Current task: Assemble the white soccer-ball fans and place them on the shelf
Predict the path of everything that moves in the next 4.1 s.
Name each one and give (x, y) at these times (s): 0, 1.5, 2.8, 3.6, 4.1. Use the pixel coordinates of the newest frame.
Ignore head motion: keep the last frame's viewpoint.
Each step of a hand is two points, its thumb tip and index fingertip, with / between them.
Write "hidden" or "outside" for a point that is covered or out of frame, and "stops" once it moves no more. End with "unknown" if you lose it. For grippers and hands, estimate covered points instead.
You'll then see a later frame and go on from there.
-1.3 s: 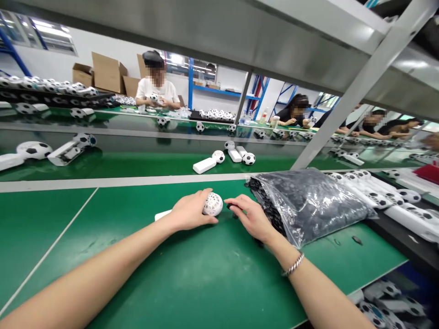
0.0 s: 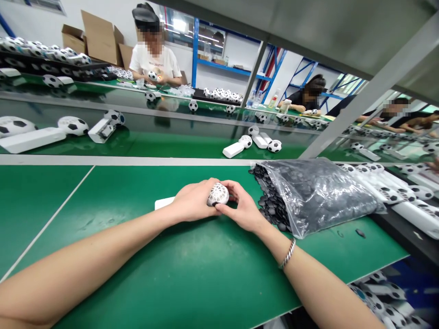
left hand: (222, 209)/(222, 188) (225, 222)/(227, 185) (234, 217)/(223, 194) (230, 218)/(225, 197) (232, 215)/(225, 197)
right hand: (218, 207)/(219, 186) (228, 209)/(227, 208) (228, 208)/(225, 190) (226, 210)/(224, 190) (225, 207)/(224, 192)

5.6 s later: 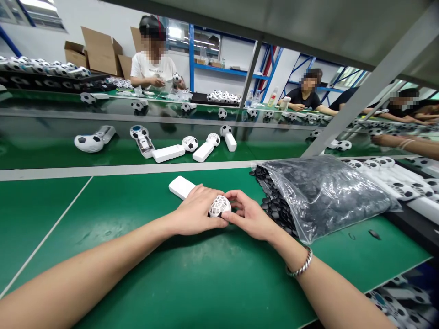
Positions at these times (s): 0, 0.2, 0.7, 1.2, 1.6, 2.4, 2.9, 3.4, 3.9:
white soccer-ball fan: (209, 202) (210, 203) (213, 202) (218, 199) (218, 200) (221, 198) (221, 196) (220, 195) (222, 202)
small black plastic patch: hidden hidden hidden (245, 201) (227, 214) hidden hidden hidden hidden
left hand: (229, 225)/(227, 202) (228, 223)/(227, 202) (225, 232)/(230, 200) (217, 229)/(230, 198) (214, 227)/(231, 201) (228, 226)/(233, 207) (224, 220)/(232, 206) (217, 221)/(226, 193) (216, 217)/(223, 192)
right hand: (225, 216)/(224, 200) (223, 215)/(222, 201) (267, 203)/(267, 200) (248, 205)/(247, 199) (234, 212)/(227, 213) (223, 216)/(232, 207) (228, 209)/(237, 207) (251, 213)/(251, 212) (238, 205)/(233, 206)

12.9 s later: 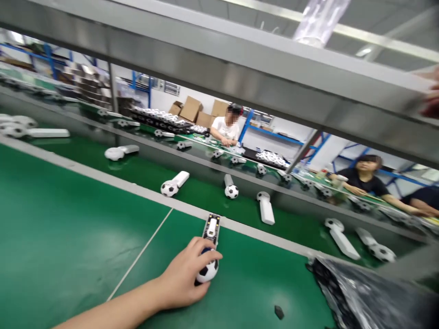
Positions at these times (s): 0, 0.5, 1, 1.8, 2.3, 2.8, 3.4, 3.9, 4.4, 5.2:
white soccer-ball fan: (209, 249) (207, 245) (222, 256) (222, 272) (238, 289) (236, 274) (238, 273) (236, 269) (238, 273) (219, 282)
white soccer-ball fan: (120, 152) (120, 152) (120, 152) (120, 152) (120, 152) (120, 152) (120, 152) (120, 152) (120, 152) (199, 177)
small black plastic patch: (279, 312) (279, 312) (276, 305) (276, 282) (282, 282) (269, 296) (253, 294) (252, 287) (252, 289) (247, 307)
left hand: (199, 281)/(223, 259) (221, 280)/(225, 248) (250, 285)/(243, 248) (248, 298)/(245, 265) (249, 314)/(253, 284) (256, 308)/(259, 269) (262, 307)/(261, 269) (261, 298)/(257, 261) (262, 299)/(259, 262) (218, 194)/(214, 180)

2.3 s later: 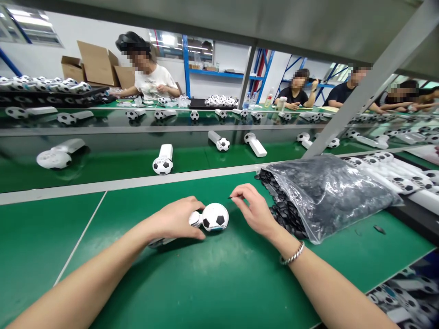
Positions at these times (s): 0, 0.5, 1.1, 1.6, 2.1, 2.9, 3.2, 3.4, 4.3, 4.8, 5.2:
white soccer-ball fan: (202, 221) (197, 212) (198, 210) (197, 209) (199, 211) (184, 225) (184, 225) (184, 225) (207, 210) (203, 204) (204, 204)
white soccer-ball fan: (60, 154) (60, 154) (60, 154) (60, 154) (60, 154) (142, 145) (149, 146) (141, 153) (71, 219) stops
small black plastic patch: (230, 197) (221, 212) (210, 218) (209, 214) (211, 215) (210, 228) (210, 228) (210, 228) (218, 218) (207, 214) (206, 215)
left hand: (204, 233)/(207, 211) (210, 226)/(210, 199) (213, 223)/(212, 197) (213, 217)/(209, 193) (213, 218)/(211, 193) (161, 156)/(149, 143) (156, 154)/(154, 149) unknown
right hand: (236, 198)/(232, 199) (225, 212)/(223, 213) (214, 220)/(216, 216) (214, 216)/(219, 206) (215, 214)/(213, 196) (261, 176)/(259, 170) (257, 187)/(250, 186) (258, 202)/(251, 202) (239, 206)/(236, 205) (225, 221)/(227, 219) (223, 222)/(226, 206)

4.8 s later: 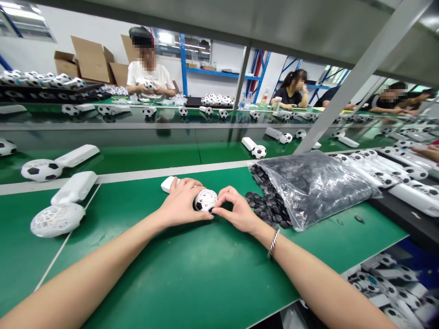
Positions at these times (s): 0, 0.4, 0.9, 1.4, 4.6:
white soccer-ball fan: (195, 196) (197, 197) (199, 196) (207, 195) hidden
left hand: (211, 218)/(208, 194) (212, 214)/(209, 195) (214, 217)/(211, 189) (216, 221)/(221, 197) unknown
right hand: (214, 210)/(217, 208) (212, 211)/(216, 197) (228, 193)/(230, 189) (238, 191)/(231, 187) (233, 194)/(232, 193)

